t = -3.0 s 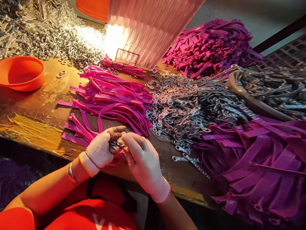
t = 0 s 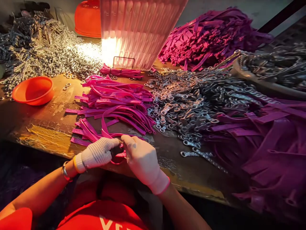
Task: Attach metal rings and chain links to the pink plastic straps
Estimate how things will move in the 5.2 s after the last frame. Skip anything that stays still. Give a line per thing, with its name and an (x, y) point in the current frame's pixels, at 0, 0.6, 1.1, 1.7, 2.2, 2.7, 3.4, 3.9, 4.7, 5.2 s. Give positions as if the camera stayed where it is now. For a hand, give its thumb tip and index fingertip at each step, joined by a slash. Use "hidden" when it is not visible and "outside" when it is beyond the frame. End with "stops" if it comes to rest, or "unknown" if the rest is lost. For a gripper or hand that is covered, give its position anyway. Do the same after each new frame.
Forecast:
pink plastic strap: (105, 127) (104, 127) (110, 135) hidden hidden hidden hidden hidden hidden hidden
metal ring with link: (122, 146) (122, 150) (135, 149) (137, 147) hidden hidden hidden hidden hidden hidden
metal ring with link: hidden hidden hidden hidden hidden hidden (111, 144) (117, 141) (116, 143) (126, 139)
right hand: (127, 144)/(122, 139) (123, 152)/(126, 152) (130, 155)/(141, 148) (164, 117)/(158, 112) (160, 113)/(156, 112) (158, 115)/(158, 117) (159, 123)/(156, 123) (119, 138)/(121, 135) (118, 143)/(122, 148) (125, 142)/(122, 137)

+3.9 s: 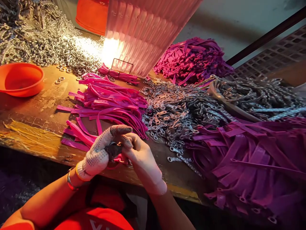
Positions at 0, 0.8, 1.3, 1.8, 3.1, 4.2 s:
pink plastic strap: hidden hidden hidden hidden (119, 121) (108, 138)
metal ring with link: (118, 146) (114, 147) (124, 143) (119, 146) (126, 154) (131, 153)
left hand: (124, 143)/(127, 130) (113, 143)/(110, 151) (97, 127)/(102, 126) (102, 116)/(102, 116) (122, 155)/(120, 160) (93, 139)/(97, 130)
right hand: (119, 143)/(120, 139) (115, 147)/(119, 152) (124, 147)/(120, 141) (121, 149)/(117, 138) (127, 156)/(126, 147) (130, 149)/(138, 144)

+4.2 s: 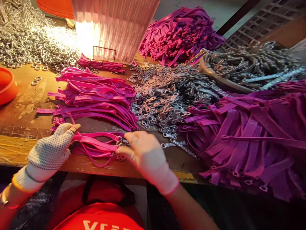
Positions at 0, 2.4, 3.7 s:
metal ring with link: hidden (94, 148) (81, 133)
left hand: (76, 142)/(80, 131) (91, 135)/(88, 143) (69, 128)/(78, 125)
right hand: (117, 145)/(127, 138) (93, 142)/(100, 150) (78, 139)/(78, 142)

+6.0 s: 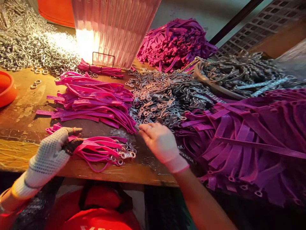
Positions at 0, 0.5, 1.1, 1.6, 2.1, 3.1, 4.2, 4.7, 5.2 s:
pink plastic strap: hidden hidden hidden hidden hidden (75, 138) (78, 134) (84, 134) (90, 145)
metal ring with link: hidden (94, 149) (103, 157) (105, 158) (108, 155) (101, 161) (102, 151) (107, 158) (128, 147)
left hand: (81, 141)/(81, 132) (93, 128)/(108, 135) (108, 149)/(112, 144) (104, 151)/(105, 143) (109, 120)/(111, 118) (100, 162)/(96, 170) (100, 154)/(103, 158) unknown
right hand: (139, 132)/(138, 130) (143, 123)/(139, 122) (112, 152)/(107, 146) (107, 161)/(107, 164) (109, 159)/(106, 153) (107, 163)/(102, 155) (104, 155)/(101, 140) (108, 158)/(112, 161) (126, 152)/(132, 148)

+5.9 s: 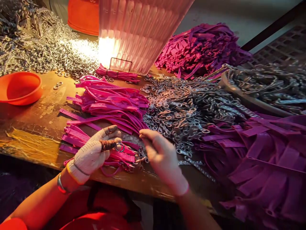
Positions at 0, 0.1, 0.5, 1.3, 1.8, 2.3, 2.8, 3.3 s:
pink plastic strap: (82, 120) (82, 120) (82, 120) (82, 120) (82, 120) (83, 112) (119, 146) (80, 142)
metal ring with link: (120, 147) (120, 149) (117, 162) (101, 159) (121, 166) (125, 173) (128, 155) (123, 156)
left hand: (119, 142)/(117, 128) (118, 143)/(115, 130) (116, 161)/(115, 146) (101, 155)/(105, 148) (64, 114)/(59, 110) (80, 111)/(74, 99) (127, 152)/(117, 159) unknown
right hand: (146, 139)/(140, 132) (133, 151)/(124, 144) (123, 166)/(114, 157) (99, 163)/(101, 169) (120, 171)/(114, 163) (127, 174)/(123, 159) (134, 158)/(128, 147) (134, 158)/(126, 151)

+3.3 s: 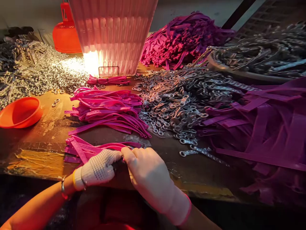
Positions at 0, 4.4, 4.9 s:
right hand: (133, 158)/(124, 152) (41, 80)/(42, 84) (36, 95)/(39, 97)

